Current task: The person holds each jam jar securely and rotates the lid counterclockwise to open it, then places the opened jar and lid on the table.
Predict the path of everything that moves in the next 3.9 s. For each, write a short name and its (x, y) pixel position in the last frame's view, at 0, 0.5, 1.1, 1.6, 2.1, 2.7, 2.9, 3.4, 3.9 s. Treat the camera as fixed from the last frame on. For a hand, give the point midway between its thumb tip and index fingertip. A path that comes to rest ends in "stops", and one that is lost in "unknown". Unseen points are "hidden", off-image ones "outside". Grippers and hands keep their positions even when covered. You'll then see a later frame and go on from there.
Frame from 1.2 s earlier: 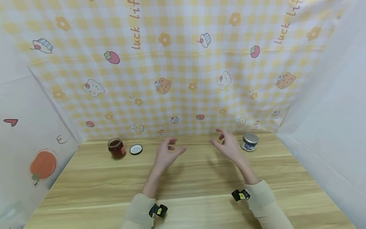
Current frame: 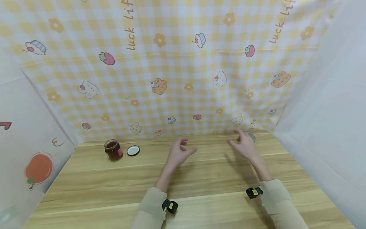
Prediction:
glass jam jar with blue and white label: hidden hidden (244, 144) (244, 144) (243, 144) (240, 147) (238, 148) (235, 151) (233, 152)
silver metal jar lid: (249, 136) (249, 136) (246, 136) (246, 136) (246, 137) (242, 139) (240, 140) (236, 143) (234, 144)
left hand: (190, 144) (196, 146) (200, 147) (204, 149) (208, 149) (219, 150) (223, 151) (228, 150) (230, 151)
right hand: (230, 135) (237, 136) (242, 134) (244, 134) (243, 136) (239, 139) (238, 140) (233, 145) (231, 146)

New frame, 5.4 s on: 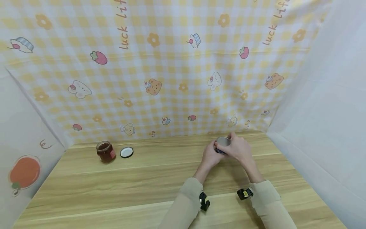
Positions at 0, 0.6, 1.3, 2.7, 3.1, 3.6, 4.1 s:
glass jam jar with blue and white label: (222, 149) (219, 147) (213, 146) (195, 149) (187, 150) (180, 151) (176, 152)
silver metal jar lid: (224, 142) (221, 140) (215, 140) (196, 143) (189, 144) (181, 145) (178, 147)
left hand: (223, 147) (222, 146) (216, 145) (198, 150) (191, 150) (183, 151) (179, 154)
right hand: (221, 143) (218, 141) (212, 141) (192, 144) (185, 145) (176, 147) (173, 147)

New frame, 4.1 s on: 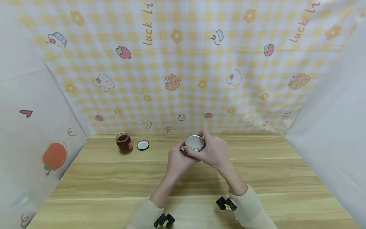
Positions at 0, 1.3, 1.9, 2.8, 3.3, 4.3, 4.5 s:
glass jam jar with blue and white label: (193, 149) (192, 152) (193, 159) (191, 172) (192, 156) (192, 151) (192, 152)
silver metal jar lid: (195, 143) (194, 145) (194, 152) (192, 158) (194, 146) (198, 144) (199, 146)
left hand: (195, 150) (196, 154) (195, 165) (193, 173) (196, 157) (196, 150) (197, 152)
right hand: (190, 143) (190, 146) (189, 153) (191, 158) (194, 144) (193, 145) (194, 148)

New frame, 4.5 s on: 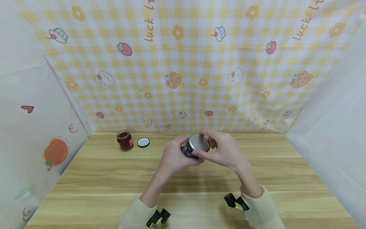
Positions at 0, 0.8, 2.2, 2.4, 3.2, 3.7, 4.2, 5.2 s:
glass jam jar with blue and white label: (193, 149) (192, 157) (193, 171) (192, 168) (188, 150) (184, 144) (182, 142) (172, 140)
silver metal jar lid: (199, 144) (198, 152) (198, 157) (200, 152) (206, 140) (206, 138) (204, 137) (194, 143)
left hand: (198, 150) (199, 162) (193, 174) (193, 171) (192, 153) (188, 146) (184, 144) (175, 142)
right hand: (194, 145) (193, 153) (193, 158) (196, 153) (203, 141) (203, 138) (201, 137) (192, 144)

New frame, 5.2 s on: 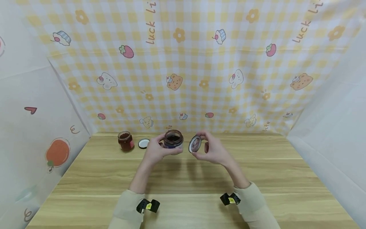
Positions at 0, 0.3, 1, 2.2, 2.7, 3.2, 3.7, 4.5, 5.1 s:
glass jam jar with blue and white label: (173, 141) (172, 143) (166, 143) (163, 147) (161, 146) (160, 144) (160, 142) stops
silver metal jar lid: (195, 144) (193, 146) (189, 148) (179, 149) (178, 148) (176, 147) (176, 145) stops
left hand: (176, 143) (174, 143) (168, 143) (163, 146) (161, 146) (160, 145) (160, 143) (159, 140) (159, 140)
right hand: (192, 145) (191, 148) (186, 150) (177, 150) (175, 149) (174, 149) (174, 148) stops

